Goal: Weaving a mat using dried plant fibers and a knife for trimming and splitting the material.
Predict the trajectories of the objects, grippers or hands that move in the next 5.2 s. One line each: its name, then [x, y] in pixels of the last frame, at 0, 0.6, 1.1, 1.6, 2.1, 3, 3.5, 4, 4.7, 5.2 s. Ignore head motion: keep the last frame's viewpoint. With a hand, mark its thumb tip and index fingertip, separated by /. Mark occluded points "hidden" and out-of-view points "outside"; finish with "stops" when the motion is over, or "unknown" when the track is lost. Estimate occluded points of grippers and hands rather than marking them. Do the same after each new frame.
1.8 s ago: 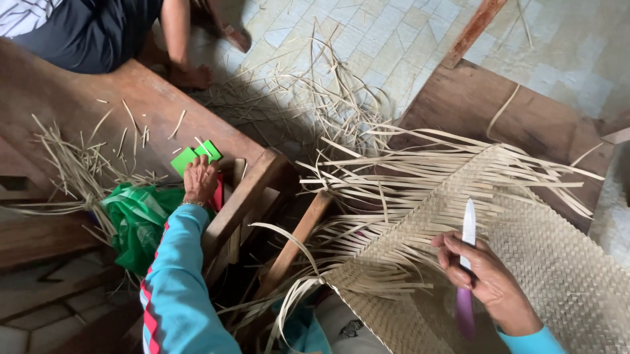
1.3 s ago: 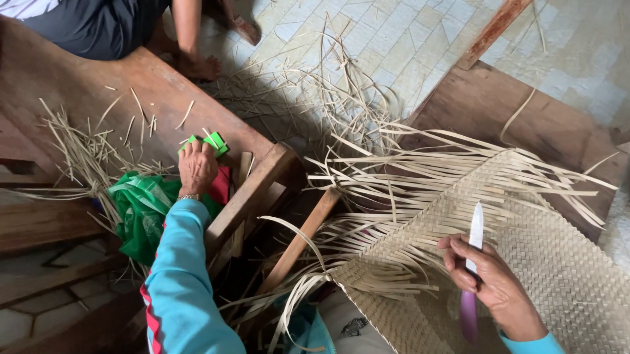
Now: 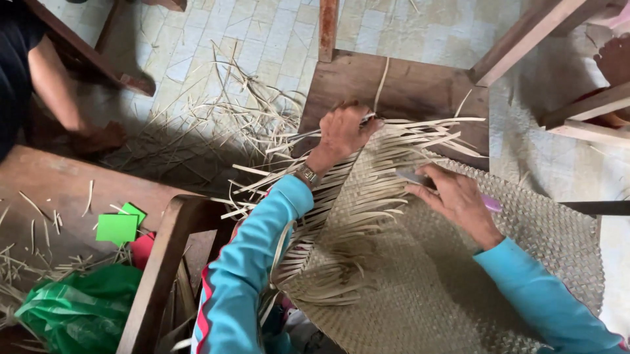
knife with purple handle: [448, 190] [476, 187] hidden hidden hidden [446, 253] [426, 207] [393, 188] [386, 187] [386, 187]
partly woven plant-fiber mat: [433, 251] [434, 249] [432, 239] [493, 165] [548, 52] [451, 180] [446, 161] [437, 156] [415, 146] [409, 147]
thin metal weaving tool with white wrap: [338, 127] [348, 126] [374, 99] [376, 131] [381, 185] [284, 241] [288, 230] [292, 238] stops
left hand: [378, 121]/[366, 119] [383, 118]/[377, 109] [404, 95]/[390, 93] [450, 1]/outside [408, 151]/[416, 122] [294, 219]/[306, 208] [302, 209]/[301, 206] [309, 225]/[306, 224] [315, 220]/[310, 226] [309, 223]/[308, 226]
right hand: [411, 189]/[418, 175] [436, 178]/[446, 158] [488, 154]/[494, 151] unknown

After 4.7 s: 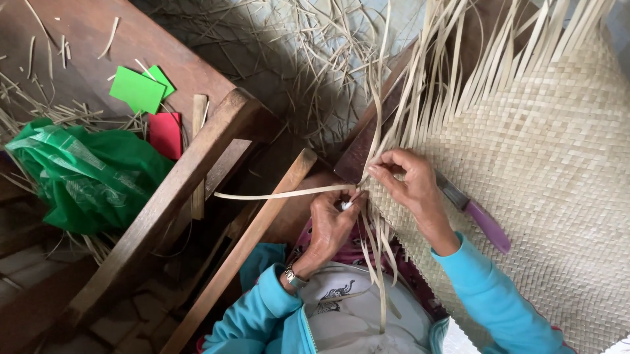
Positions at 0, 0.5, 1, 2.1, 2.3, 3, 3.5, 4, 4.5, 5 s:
knife with purple handle: [465, 204] [465, 204] [465, 204] [456, 197] [459, 197] [455, 200] [422, 177] [442, 166] [431, 184] [422, 187]
partly woven plant-fiber mat: [527, 182] [517, 177] [513, 178] [518, 188] [524, 190] [528, 201] [532, 200] [539, 201] [545, 205] [539, 197]
left hand: [367, 196]/[361, 199] [361, 194]/[359, 196] [359, 192]/[360, 193] [350, 202]/[357, 186] [357, 196]/[366, 183] [374, 195]/[380, 177] [391, 189]/[389, 184] [389, 191]/[394, 195] [395, 186]/[401, 188] [397, 189]/[402, 187]
right hand: [367, 169]/[368, 163] [357, 167]/[358, 165] [363, 171]/[368, 168] [444, 199]/[455, 183] [450, 198]/[463, 192] [446, 195]/[445, 189] [405, 175]/[410, 175] [441, 151]/[433, 164] [429, 166]/[415, 171] [419, 167]/[411, 184]

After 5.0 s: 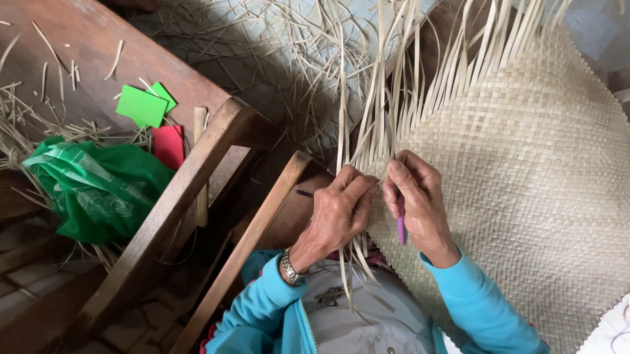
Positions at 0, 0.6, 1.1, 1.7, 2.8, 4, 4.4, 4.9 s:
knife with purple handle: [398, 179] [413, 170] [400, 178] [413, 145] [444, 186] stops
partly woven plant-fiber mat: [502, 182] [505, 181] [502, 182] [505, 187] [482, 181] [482, 181] [466, 177] [462, 177]
thin metal weaving tool with white wrap: [330, 203] [330, 205] [329, 203] hidden [380, 277] [405, 211] [408, 196] [404, 193]
left hand: [373, 187]/[378, 185] [370, 193]/[375, 193] [370, 193]/[374, 192] [349, 186]/[352, 175] [420, 344]/[407, 344] [309, 226]/[314, 228] [318, 189]/[326, 198] [323, 188]/[331, 197]
right hand: [393, 161]/[386, 180] [398, 164]/[397, 170] [399, 171]/[389, 185] [382, 173]/[404, 147] [408, 260]/[400, 232] [390, 209]/[372, 204] [399, 190]/[362, 186] [378, 189]/[360, 186]

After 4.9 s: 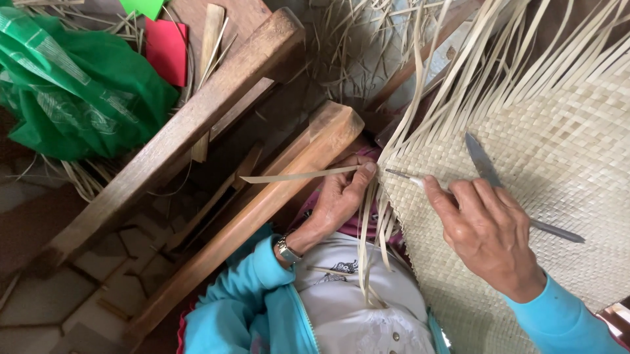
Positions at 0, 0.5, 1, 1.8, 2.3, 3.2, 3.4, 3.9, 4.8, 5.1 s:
partly woven plant-fiber mat: [527, 187] [526, 189] [522, 186] [527, 188] [530, 190] [545, 182] [545, 182] [533, 184] [538, 186] [538, 187]
thin metal weaving tool with white wrap: [484, 205] [479, 203] [468, 193] [463, 198] [459, 188] [456, 181] [459, 182] stops
left hand: [372, 165]/[377, 177] [376, 165]/[380, 172] [377, 163]/[380, 173] [378, 162]/[386, 174] [382, 159]/[386, 173] [390, 200]/[402, 191] [397, 192]/[406, 183] [376, 171]/[380, 169] [365, 172]/[366, 173] [369, 175]/[366, 174]
right hand: [448, 189]/[428, 180] [464, 197]/[429, 178] [453, 181]/[426, 173] [444, 184]/[421, 176] [430, 174]/[412, 172] [430, 166]/[420, 174] [430, 167]/[421, 173] [431, 173]/[418, 172] [432, 175]/[424, 165] [435, 177]/[417, 172]

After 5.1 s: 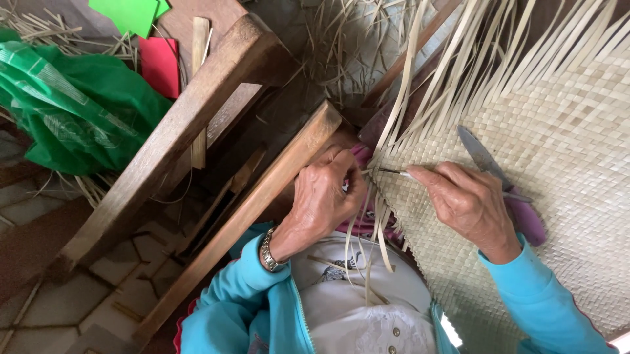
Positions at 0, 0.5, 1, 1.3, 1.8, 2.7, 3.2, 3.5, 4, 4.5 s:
thin metal weaving tool with white wrap: [454, 184] [452, 186] [457, 188] [458, 187] [458, 187] [458, 186] [437, 187] [428, 188] [414, 181] [421, 180]
left hand: [354, 177]/[352, 177] [358, 172]/[354, 172] [362, 164]/[357, 167] [355, 161]/[356, 168] [366, 165]/[361, 168] [369, 168]/[368, 169] [376, 168]/[379, 166] [375, 170]/[381, 165] [371, 181]/[346, 140] [398, 175]/[392, 172]
right hand: [426, 177]/[406, 172] [429, 180]/[405, 172] [437, 178]/[416, 167] [434, 178]/[417, 166] [438, 176]/[418, 165] [446, 174]/[420, 165] [408, 180]/[402, 166] [405, 179]/[400, 171] [397, 177]/[395, 170] [403, 176]/[403, 170]

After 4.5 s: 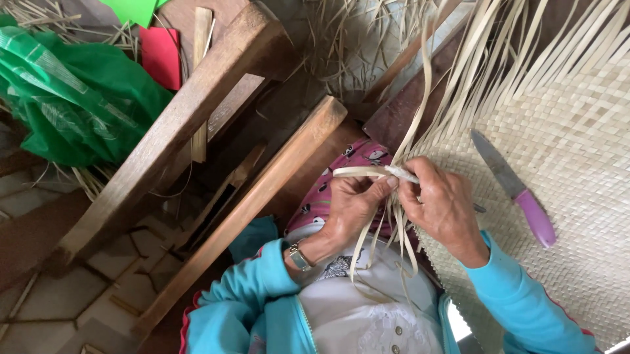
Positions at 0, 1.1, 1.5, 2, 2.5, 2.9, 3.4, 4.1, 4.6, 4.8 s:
thin metal weaving tool with white wrap: [423, 183] [417, 186] [447, 190] [513, 201] [466, 195] [454, 189] [464, 193] [478, 192] [457, 184] [439, 178]
left hand: [401, 178]/[395, 176] [392, 184]/[384, 177] [389, 185]/[382, 174] [388, 185]/[383, 179] [379, 181]/[387, 176] [385, 187]/[388, 182] [391, 181]/[387, 185] [390, 182]/[388, 186] [377, 184]/[377, 181] [375, 182]/[378, 177]
right hand: [405, 179]/[405, 173] [398, 183]/[398, 179] [432, 190]/[430, 185] [497, 192]/[494, 191] [437, 184]/[447, 172] [423, 182]/[429, 179] [436, 189]/[456, 201] [444, 190]/[453, 183] [430, 178]/[437, 173] [409, 170]/[406, 168]

